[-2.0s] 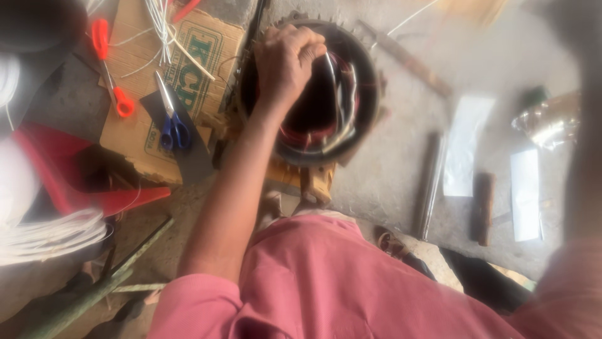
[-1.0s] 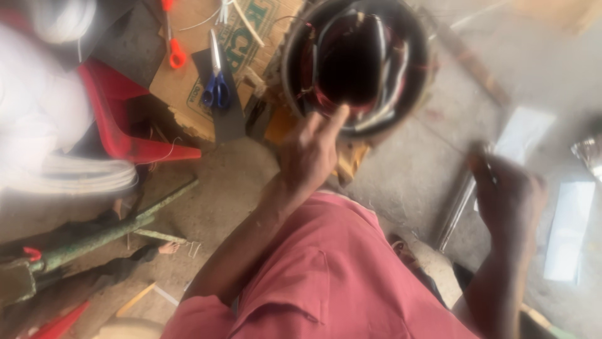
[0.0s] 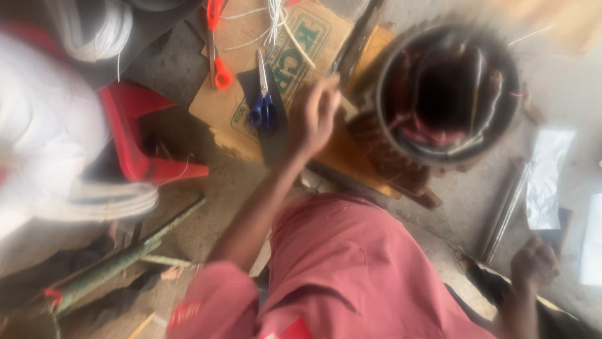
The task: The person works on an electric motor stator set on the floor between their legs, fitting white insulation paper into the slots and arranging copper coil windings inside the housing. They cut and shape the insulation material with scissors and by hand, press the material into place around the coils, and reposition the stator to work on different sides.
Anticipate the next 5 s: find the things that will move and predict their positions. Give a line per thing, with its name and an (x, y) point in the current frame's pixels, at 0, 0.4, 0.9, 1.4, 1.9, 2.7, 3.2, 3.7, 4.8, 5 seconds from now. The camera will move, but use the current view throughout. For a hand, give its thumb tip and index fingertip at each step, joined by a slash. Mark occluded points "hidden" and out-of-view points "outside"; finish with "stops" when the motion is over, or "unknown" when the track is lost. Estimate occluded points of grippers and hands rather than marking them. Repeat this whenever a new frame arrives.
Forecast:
long white insulation sleeve: hidden hidden hidden hidden hidden hidden (276, 76) (334, 139) (407, 71) (421, 58)
bunch of white sleeve offcuts: (275, 17) (275, 17) (275, 17) (275, 17) outside outside outside stops
thin copper lead wire: (432, 173) (397, 184) (350, 198) (350, 198) hidden hidden hidden hidden hidden (323, 195)
left hand: (337, 91)/(336, 74) (425, 54)/(424, 54) unknown
right hand: (542, 231)/(537, 238) (447, 104)/(448, 99) (439, 86)/(438, 84) (442, 94)/(438, 93) (435, 84)/(437, 83) (334, 44)/(351, 13) (301, 95)/(312, 38) (326, 181)/(324, 158) (430, 47)/(435, 40) (439, 61)/(438, 59)

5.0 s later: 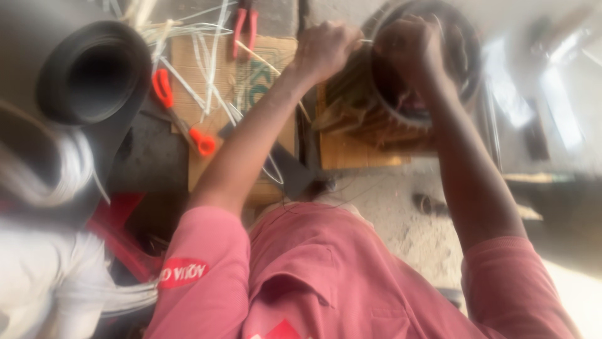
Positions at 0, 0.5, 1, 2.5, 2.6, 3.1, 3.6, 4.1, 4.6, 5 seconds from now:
long white insulation sleeve: (367, 41) (365, 47) (358, 48) (363, 81) (356, 124) (348, 136) (445, 173) (462, 118) (444, 84) (437, 87)
thin copper lead wire: (339, 196) (323, 210) (334, 192) (295, 53) (289, 55) (279, 54) (283, 63) hidden hidden hidden
left hand: (362, 35)/(354, 45) (350, 46)/(349, 42) (342, 47)/(340, 46) (355, 93)/(354, 90) (354, 88)/(353, 84) (358, 69)/(368, 58) (396, 109)/(373, 58) (382, 119)/(344, 63) (419, 113)/(348, 68) (421, 112)/(346, 66)
right hand: (384, 37)/(383, 35) (392, 45)/(389, 44) (386, 49)/(378, 55) (364, 77)/(360, 96) (365, 80)/(363, 96) (361, 95)/(366, 107) (454, 184)/(450, 190) (466, 118)/(459, 120) (449, 82)/(446, 83) (441, 83)/(439, 87)

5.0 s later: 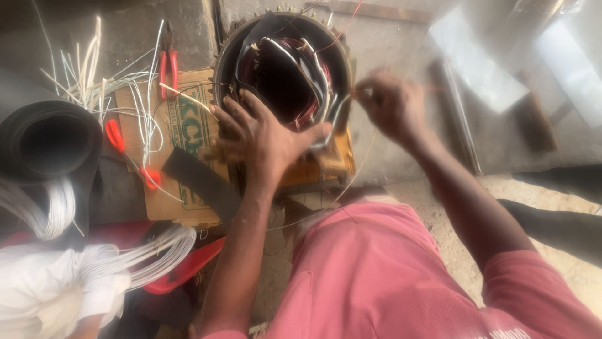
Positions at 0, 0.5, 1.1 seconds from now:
long white insulation sleeve: (357, 92) (402, 128) (381, 64)
right hand: (359, 87)/(361, 91) (409, 124)/(409, 126) (392, 49)/(390, 59)

